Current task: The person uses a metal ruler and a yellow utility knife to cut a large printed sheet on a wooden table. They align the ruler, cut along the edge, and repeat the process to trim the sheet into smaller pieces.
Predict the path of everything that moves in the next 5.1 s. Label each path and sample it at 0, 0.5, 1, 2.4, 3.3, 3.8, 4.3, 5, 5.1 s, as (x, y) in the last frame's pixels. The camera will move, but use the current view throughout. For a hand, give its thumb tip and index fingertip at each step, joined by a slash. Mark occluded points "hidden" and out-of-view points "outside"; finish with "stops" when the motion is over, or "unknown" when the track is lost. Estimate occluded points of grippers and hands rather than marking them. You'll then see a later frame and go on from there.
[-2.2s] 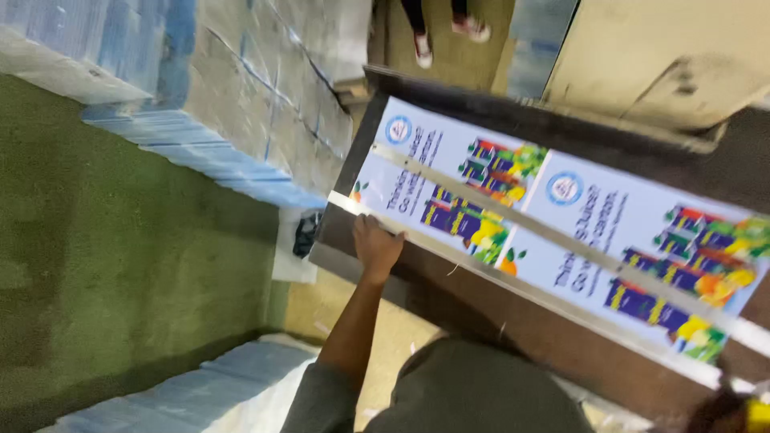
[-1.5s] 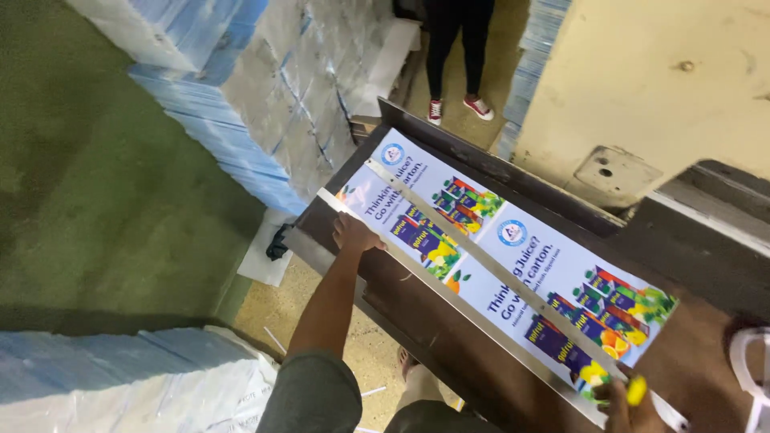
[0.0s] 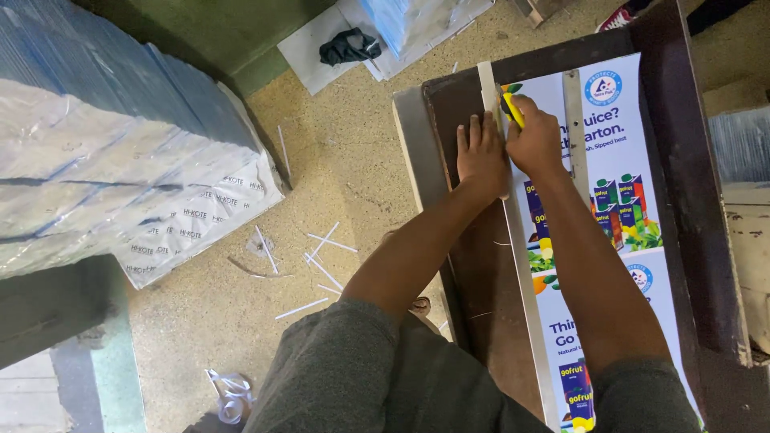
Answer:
yellow utility knife: (513, 109) (514, 110) (530, 175) (531, 202) (549, 281) (550, 283) (564, 340) (572, 362) (570, 362)
long metal ruler: (523, 267) (525, 263) (523, 261) (531, 314) (532, 313) (537, 328) (537, 324) (538, 326) (538, 330)
left hand: (503, 154)/(495, 123) (507, 163)/(497, 121) (502, 176)/(496, 119) (517, 262)/(508, 194) (520, 265)/(519, 264) (533, 331)/(529, 276) (536, 338)/(526, 269) (539, 358)/(534, 321) (542, 374)/(536, 324)
right hand: (512, 118)/(513, 97) (517, 123)/(516, 103) (534, 184)/(531, 164) (533, 218)/(531, 197) (554, 294)/(551, 273) (548, 296)/(549, 275) (565, 356)/(563, 332) (573, 373)/(567, 351) (572, 374)/(568, 352)

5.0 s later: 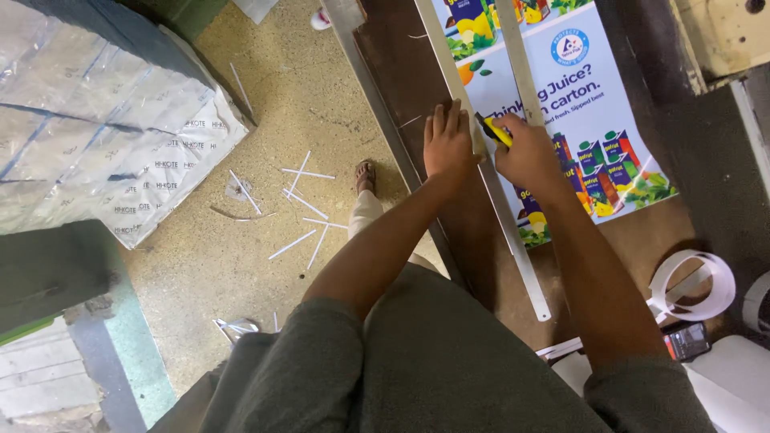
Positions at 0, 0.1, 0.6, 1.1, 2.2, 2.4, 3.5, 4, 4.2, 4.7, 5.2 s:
yellow utility knife: (498, 131) (496, 130) (507, 164) (531, 220) (545, 277) (544, 275) (543, 248) (510, 277) (508, 274) (463, 329) (366, 399)
long metal ruler: (469, 120) (467, 120) (465, 124) (462, 126) (459, 120) (457, 118) (444, 88) (441, 99) (439, 98) (415, 135) (497, 305)
left hand: (479, 159)/(463, 114) (482, 172)/(463, 112) (485, 181)/(460, 107) (484, 178)/(462, 109) (483, 176)/(457, 109) (485, 175)/(456, 107) (494, 191)/(492, 154) (483, 187)/(491, 160) (460, 173)/(485, 150) (438, 169)/(457, 171) (511, 326)/(506, 337)
right hand: (501, 142)/(492, 120) (500, 142)/(492, 120) (513, 180)/(506, 154) (534, 238)/(524, 208) (548, 290)/(541, 263) (547, 291)/(541, 261) (535, 263)/(547, 247) (519, 291)/(529, 284) (512, 291)/(526, 283) (450, 343)/(469, 334) (357, 393)/(372, 402)

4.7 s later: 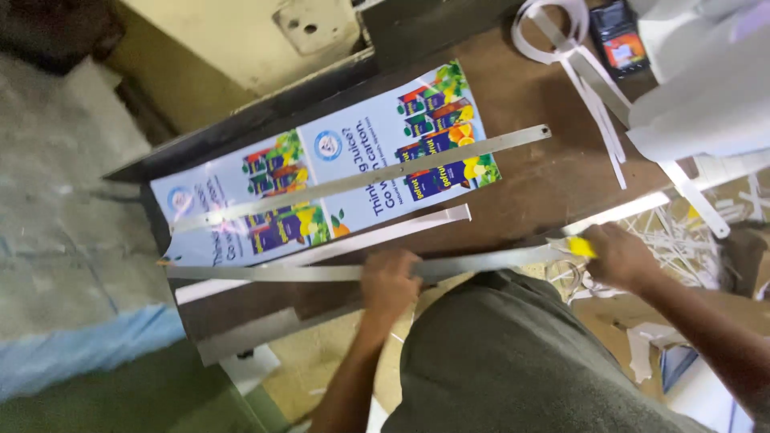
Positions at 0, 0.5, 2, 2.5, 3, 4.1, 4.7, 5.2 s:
yellow utility knife: (580, 247) (664, 354) (633, 291) (642, 359) hidden (514, 151) (623, 367) (592, 379)
long metal ruler: (383, 271) (554, 197) (573, 136) stops
long metal ruler: (367, 177) (367, 177) (367, 177) (367, 177) (367, 177) (353, 193) (453, 274) (520, 223)
long white paper strip: (325, 251) (325, 251) (465, 285) (574, 331) hidden hidden hidden hidden
left hand: (413, 273)/(416, 260) (576, 209)/(588, 216) (397, 286)/(404, 278) (540, 343)/(545, 326) (511, 348)/(509, 328) (328, 204)/(330, 191) (454, 273)/(461, 271) (518, 211)/(525, 217)
right hand: (595, 262)/(586, 241) (655, 363)/(668, 346) (619, 287)/(619, 280) (645, 382)/(648, 359) outside (529, 173)/(521, 146) (613, 374)/(627, 356) (583, 385)/(596, 367)

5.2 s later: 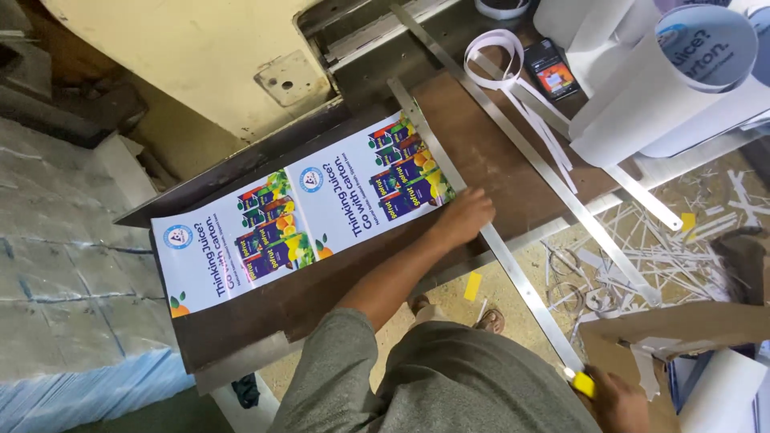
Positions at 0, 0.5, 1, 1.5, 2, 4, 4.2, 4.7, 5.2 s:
yellow utility knife: (582, 384) (552, 323) (521, 300) (629, 200) (624, 211) (540, 410) (436, 356) (369, 354) (364, 332)
long metal ruler: (484, 229) (473, 198) (465, 196) (472, 208) stops
long metal ruler: (568, 132) (568, 132) (568, 132) (568, 132) (564, 155) (468, 231) (384, 256) (330, 259) (325, 261)
printed juice poster sheet: (301, 216) (300, 217) (301, 213) (300, 215) (299, 214) (326, 211) (327, 209) (322, 221) (323, 226)
left hand: (478, 217)/(485, 222) (370, 234)/(335, 200) (377, 247)/(346, 218) (376, 247)/(346, 222) (374, 246)/(344, 223) (299, 202)/(281, 173) (293, 201)/(283, 180) (306, 225)/(283, 185) (309, 225)/(282, 183)
right hand: (575, 391)/(586, 371) (543, 330)/(553, 315) (515, 312)/(527, 296) (620, 215)/(638, 198) (620, 225)/(619, 211) (490, 394)/(506, 375) (421, 364)/(436, 358) (357, 357)/(369, 349) (352, 335)/(360, 341)

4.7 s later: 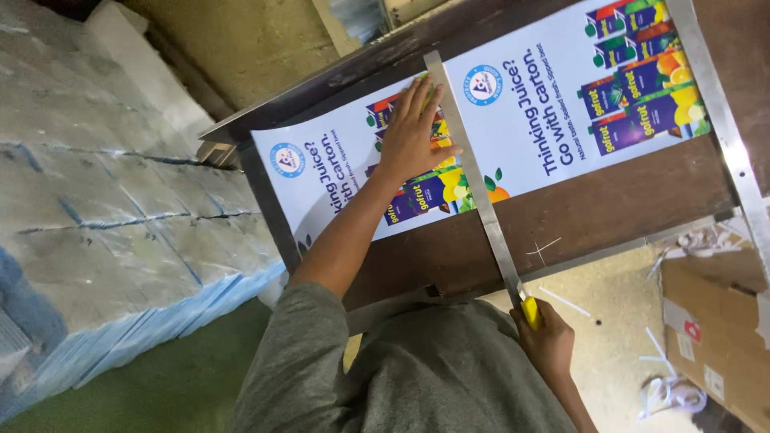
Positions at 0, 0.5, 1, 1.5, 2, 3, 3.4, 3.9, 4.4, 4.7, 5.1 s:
yellow utility knife: (529, 310) (525, 287) (525, 286) (526, 286) (526, 284) (528, 283) (528, 283) (549, 277) (483, 74) (467, 66) (460, 71)
left hand: (464, 146)/(440, 83) (463, 147)/(438, 81) (464, 148)/(439, 82) (464, 148)/(439, 81) (469, 163)/(439, 82) stops
right hand: (513, 312)/(527, 303) (509, 288)/(520, 296) (508, 287)/(512, 287) (508, 286)/(512, 288) (508, 284)/(517, 291) (509, 283)/(521, 294) (510, 282)/(520, 293) (534, 280)/(546, 289) (486, 93)/(485, 65) (472, 81)/(467, 48) (467, 87)/(456, 55)

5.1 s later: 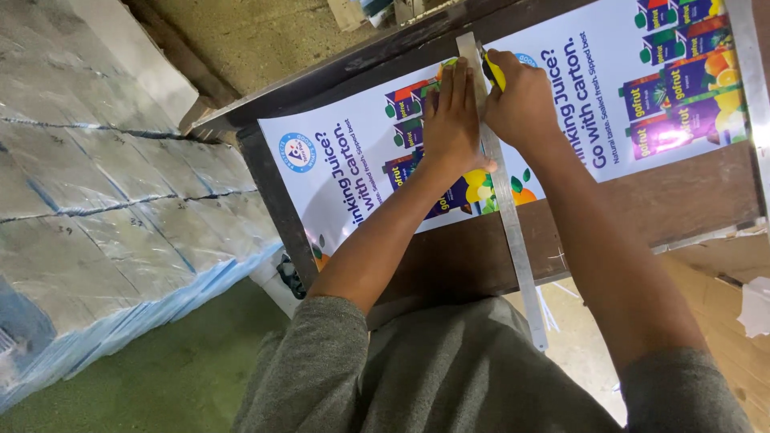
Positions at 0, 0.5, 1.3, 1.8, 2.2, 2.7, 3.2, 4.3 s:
yellow utility knife: (494, 72) (510, 149) (548, 287) (529, 290) (532, 289) (528, 289) (524, 290) (507, 197)
long metal ruler: (505, 198) (506, 211) (510, 229) (498, 211) (499, 210) (496, 210) (493, 213) (485, 151)
printed juice poster sheet: (491, 132) (489, 132) (377, 166) (380, 168) (385, 164) (389, 161) (397, 158) (377, 162)
left hand: (493, 169)/(469, 71) (493, 171)/(468, 71) (486, 170)/(485, 79) (487, 151)/(482, 89) (490, 152)/(466, 81) (487, 154)/(465, 79) (483, 159)/(464, 79) (489, 171)/(463, 74)
right hand: (501, 90)/(490, 53) (519, 169)/(507, 135) (544, 307)/(554, 289) (514, 292)/(530, 291) (518, 291)/(529, 300) (514, 291)/(526, 297) (510, 290)/(523, 296) (510, 223)/(518, 178)

